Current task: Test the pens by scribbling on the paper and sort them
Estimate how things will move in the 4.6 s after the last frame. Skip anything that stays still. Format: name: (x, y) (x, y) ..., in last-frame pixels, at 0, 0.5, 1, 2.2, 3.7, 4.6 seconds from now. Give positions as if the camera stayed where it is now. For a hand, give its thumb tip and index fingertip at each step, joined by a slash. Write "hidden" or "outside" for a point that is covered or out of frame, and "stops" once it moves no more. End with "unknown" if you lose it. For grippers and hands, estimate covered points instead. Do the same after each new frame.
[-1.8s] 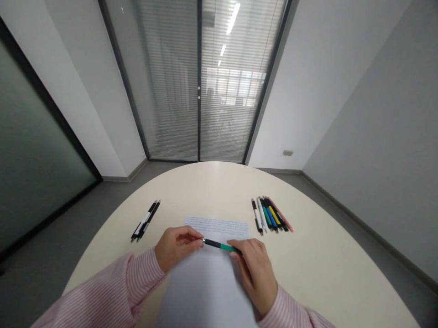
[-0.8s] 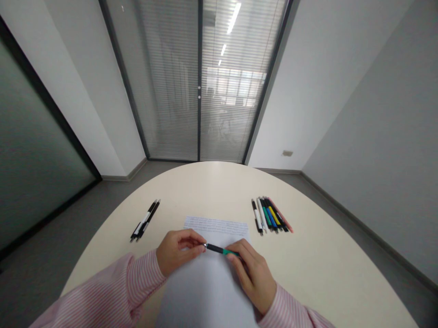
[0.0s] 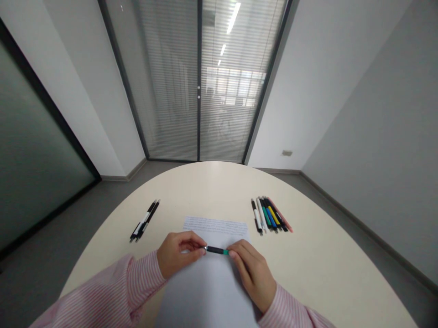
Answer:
green pen with black grip: (227, 252) (227, 255) (227, 255) (228, 256) (266, 231) (266, 236)
left hand: (205, 251)/(204, 247) (204, 251)/(204, 247) (205, 252)/(206, 248) (205, 250)/(206, 246) (208, 272)/(205, 271) (212, 272)/(214, 258)
right hand: (232, 254)/(225, 256) (228, 259)/(225, 256) (226, 261)/(225, 254) (226, 260)/(229, 254) (283, 200)/(278, 227) (242, 224)/(248, 232)

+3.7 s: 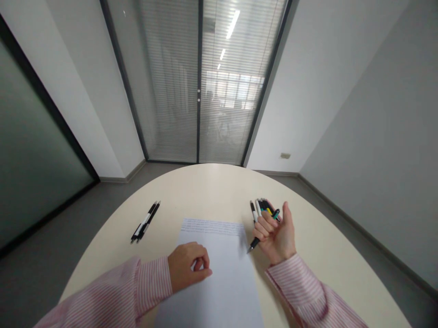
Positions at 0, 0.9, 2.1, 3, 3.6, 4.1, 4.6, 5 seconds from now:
green pen with black grip: (264, 231) (264, 236) (262, 232) (267, 240) (273, 252) (287, 232) (285, 219) (284, 213)
left hand: (208, 272)/(205, 270) (212, 272)/(214, 258) stops
right hand: (280, 202)/(276, 227) (241, 224)/(246, 233) (243, 226)/(249, 236) (258, 223)/(245, 237) (287, 220)/(284, 253) (301, 209)/(290, 218) unknown

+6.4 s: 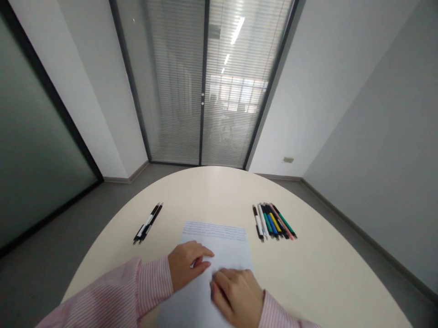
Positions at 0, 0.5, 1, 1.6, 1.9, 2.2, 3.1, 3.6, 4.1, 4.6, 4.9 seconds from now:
black click pen: (151, 223) (152, 223) (152, 222) (163, 224) (186, 223) (210, 247) (229, 255) (234, 264) (242, 269) stops
left hand: (207, 258)/(212, 255) (163, 210)/(162, 204) (159, 212)/(161, 206) (169, 214)/(168, 206) (183, 215)/(179, 211) (206, 241)/(198, 238) (209, 264)/(206, 258) (206, 256)/(206, 266) (210, 263)/(209, 270) stops
right hand: (215, 285)/(217, 293) (216, 285)/(218, 293) (216, 284)/(219, 293) (217, 286)/(220, 294) (220, 276)/(217, 275) (239, 261)/(236, 246) (251, 247)/(246, 253) (234, 260)/(231, 261) (233, 263)/(229, 266) (234, 266)/(225, 265) (234, 265)/(226, 264)

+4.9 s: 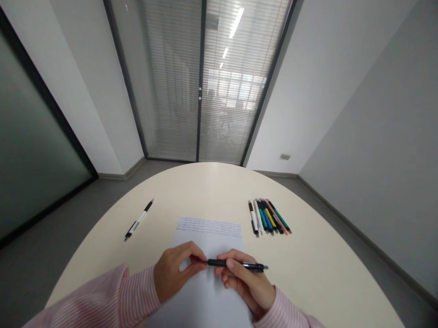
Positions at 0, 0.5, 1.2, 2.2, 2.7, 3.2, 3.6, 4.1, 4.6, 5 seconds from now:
black click pen: (236, 264) (236, 264) (241, 265) (248, 264) (245, 264) (246, 266) (258, 258) (256, 258) (252, 261) (263, 254)
small pen tip cone: hidden hidden (204, 260) hidden hidden hidden (195, 248) stops
small metal pen spring: hidden hidden hidden hidden hidden (209, 264) (204, 253) (200, 250) (198, 252) (196, 252)
thin ink refill: hidden hidden hidden hidden hidden hidden (221, 251) (218, 250) (214, 259) (203, 239)
left hand: (203, 260)/(203, 264) (204, 259)/(205, 262) (203, 263)/(207, 262) (194, 249)/(204, 248) (206, 266)/(213, 258) (202, 263)/(206, 266) (197, 254)/(196, 263) (197, 256)/(193, 263) (210, 270)/(210, 255) (187, 244)/(190, 246)
right hand: (227, 260)/(219, 260) (227, 260)/(219, 258) (229, 260)/(225, 260) (235, 262)/(235, 264) (233, 263)/(230, 264) (231, 262)/(227, 261) (244, 253)/(241, 253) (242, 252)/(239, 254) (238, 255)/(233, 257) (250, 243)/(246, 243)

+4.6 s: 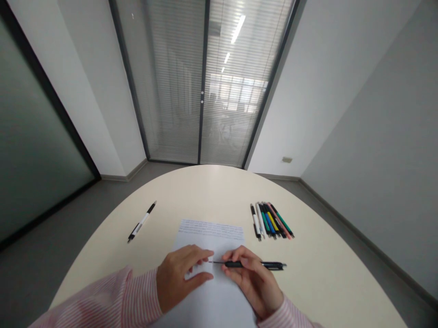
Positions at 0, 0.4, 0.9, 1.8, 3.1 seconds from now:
black click pen: (255, 265) (266, 258) (267, 255) (235, 270) (215, 269)
thin ink refill: (217, 262) (206, 241) (210, 267) stops
left hand: (213, 273)/(213, 258) (190, 247)/(194, 248) (206, 300)/(213, 294) outside outside
right hand: (241, 259)/(237, 261) (253, 247)/(249, 246) (254, 242)/(255, 240) (236, 268)/(223, 248) outside

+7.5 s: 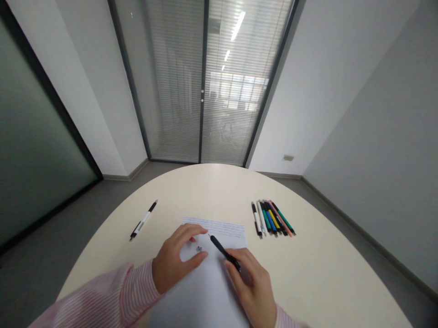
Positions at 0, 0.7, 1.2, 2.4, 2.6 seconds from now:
small pen tip cone: (198, 249) (198, 249) (198, 249) (201, 242) (202, 239)
small metal pen spring: (201, 251) (200, 232) (200, 236) hidden hidden
left hand: (202, 250)/(207, 234) (199, 234)/(195, 229) (198, 233)/(194, 229) (201, 245)/(196, 241) (201, 246)/(200, 232)

